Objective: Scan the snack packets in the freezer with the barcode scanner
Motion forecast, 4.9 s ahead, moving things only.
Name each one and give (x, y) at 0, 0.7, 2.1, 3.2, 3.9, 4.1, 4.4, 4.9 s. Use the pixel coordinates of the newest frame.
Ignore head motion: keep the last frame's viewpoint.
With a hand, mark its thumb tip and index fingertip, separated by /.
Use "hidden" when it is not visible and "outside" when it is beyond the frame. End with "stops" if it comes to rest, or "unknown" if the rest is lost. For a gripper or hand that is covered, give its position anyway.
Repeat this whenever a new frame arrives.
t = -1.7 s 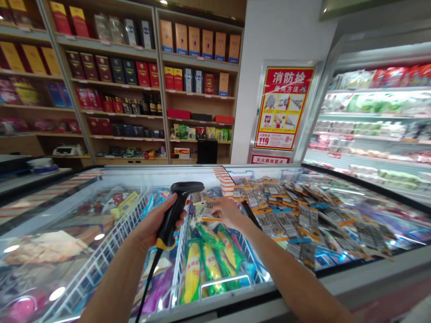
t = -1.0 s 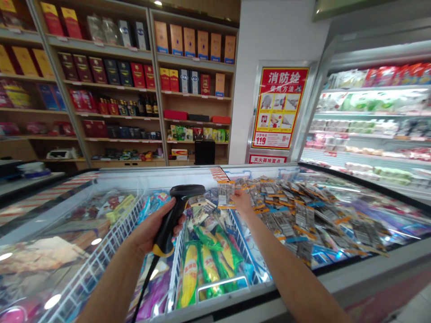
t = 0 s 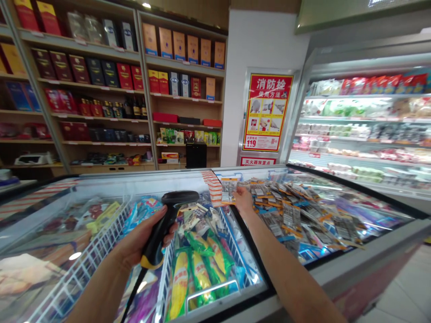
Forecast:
black and yellow barcode scanner: (166, 223) (164, 223) (147, 221) (178, 223) (169, 223) (172, 223) (175, 227) (218, 209)
orange-edged snack packet: (228, 191) (251, 193) hidden hidden hidden hidden hidden hidden
orange-edged snack packet: hidden hidden (188, 213) (222, 197) (230, 188) (264, 179) (263, 187) hidden
left hand: (171, 209)/(176, 220) (169, 209)/(174, 220) (153, 205)/(159, 215) (175, 208)/(187, 219) (172, 208)/(183, 215) (176, 209)/(184, 218) (181, 211)/(186, 220) (215, 194)/(225, 205)
right hand: (234, 192)/(233, 189) (259, 191)/(260, 185) (199, 213)/(195, 209) (223, 197)/(222, 194) (237, 191)/(236, 181) (269, 182)/(270, 172) (273, 185)/(270, 181) (216, 210)/(208, 206)

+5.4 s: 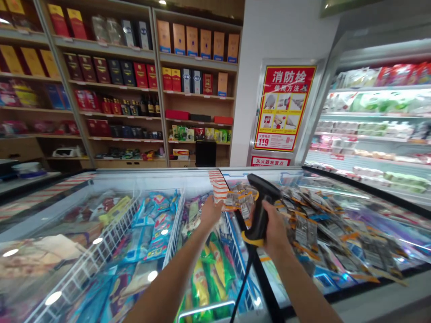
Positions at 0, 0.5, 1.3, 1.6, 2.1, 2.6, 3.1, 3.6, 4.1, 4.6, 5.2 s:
black and yellow barcode scanner: (260, 208) (263, 209) (259, 215) (254, 227) (263, 217) (273, 232) (296, 193) (270, 201) (257, 215) (242, 218) (250, 218)
orange-edged snack packet: (229, 201) (234, 192) (227, 187) (229, 191) (231, 191) (217, 192) (179, 200) (183, 198) stops
orange-edged snack packet: hidden hidden hidden hidden hidden hidden hidden hidden (236, 186) (232, 187) (227, 184)
left hand: (222, 200)/(218, 199) (226, 203)/(217, 198) (222, 200)/(221, 193) (227, 198)/(226, 189) (227, 195)/(226, 191) (219, 186)/(217, 184) (201, 186)/(195, 180) unknown
right hand: (262, 201)/(255, 205) (263, 201)/(258, 210) (261, 204)/(252, 215) (258, 211)/(249, 222) (267, 203)/(254, 215) (284, 217)/(271, 224) (307, 178)/(295, 183) (275, 193)/(272, 198) (257, 207)/(256, 210) (245, 205)/(240, 212) (253, 205)/(247, 208)

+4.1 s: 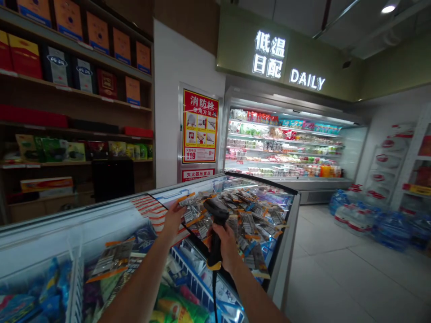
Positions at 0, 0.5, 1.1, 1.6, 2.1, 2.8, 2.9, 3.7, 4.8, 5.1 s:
black and yellow barcode scanner: (217, 230) (207, 241) (213, 237) (226, 230) (228, 231) (224, 238) (224, 238) (226, 235) (225, 235) (223, 238)
orange-edged snack packet: (189, 209) (183, 212) (177, 210) (128, 234) (119, 241) stops
orange-edged snack packet: hidden hidden hidden hidden (194, 219) (195, 216) (189, 218) (137, 232) (133, 239) (133, 239)
left hand: (187, 207)/(185, 201) (181, 208)/(173, 197) (171, 210)/(162, 199) (123, 225)/(107, 222) (199, 221)/(189, 220) (192, 217)/(189, 208) unknown
right hand: (215, 222)/(214, 225) (207, 225)/(201, 236) (214, 222)/(207, 228) (224, 216)/(223, 226) (226, 219)/(226, 228) (224, 223)/(217, 234) (224, 223)/(218, 237) (227, 221)/(220, 225) (226, 222)/(220, 233) (224, 224)/(218, 236)

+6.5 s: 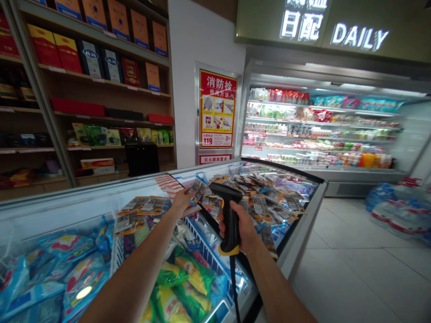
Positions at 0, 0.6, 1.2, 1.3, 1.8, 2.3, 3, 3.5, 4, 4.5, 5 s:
black and yellow barcode scanner: (230, 215) (234, 211) (243, 210) (244, 209) (238, 211) (226, 212) (233, 212) (235, 213) (237, 215) (237, 214) (241, 219)
orange-edged snack packet: (197, 189) (190, 189) (142, 202) (140, 202) (141, 202) (141, 202) (141, 202) hidden hidden hidden hidden
orange-edged snack packet: hidden hidden hidden hidden (204, 191) (202, 189) (201, 190) (153, 199) stops
orange-edged snack packet: hidden hidden hidden hidden hidden hidden hidden hidden (211, 213) (213, 199) (209, 199)
left hand: (196, 193)/(196, 191) (187, 192)/(185, 191) (166, 198)/(165, 193) (165, 197)/(165, 193) (213, 194)/(207, 193) (199, 198)/(200, 192) (196, 200)/(197, 192) (164, 200)/(162, 202) (200, 206)/(191, 211) (218, 212)/(208, 198) (206, 196)/(202, 188)
right hand: (232, 201)/(222, 211) (236, 198)/(229, 204) (245, 198)/(239, 204) (246, 198)/(241, 204) (240, 200)/(233, 205) (227, 198)/(222, 211) (234, 199)/(228, 206) (235, 200)/(231, 204) (238, 201)/(233, 212) (238, 201)/(234, 210) (242, 201)/(234, 208)

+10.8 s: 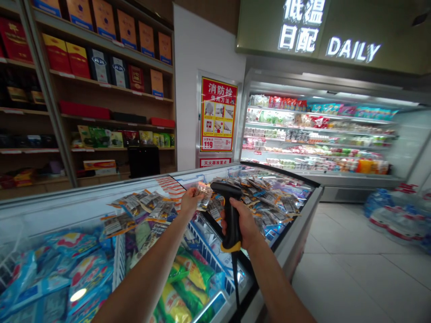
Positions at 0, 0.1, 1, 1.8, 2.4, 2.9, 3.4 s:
black and yellow barcode scanner: (230, 214) (230, 214) (235, 210) (246, 212) (235, 214) (232, 213) (238, 210)
orange-edged snack packet: (203, 195) (198, 195) (146, 202) (140, 201) stops
orange-edged snack packet: hidden hidden hidden (208, 204) (206, 192) (206, 193) (175, 198)
right hand: (231, 198)/(225, 205) (231, 198)/(225, 205) (236, 196)/(230, 201) (246, 198)/(242, 206) (235, 199)/(229, 206) (232, 198)/(226, 209) (237, 197)/(233, 204)

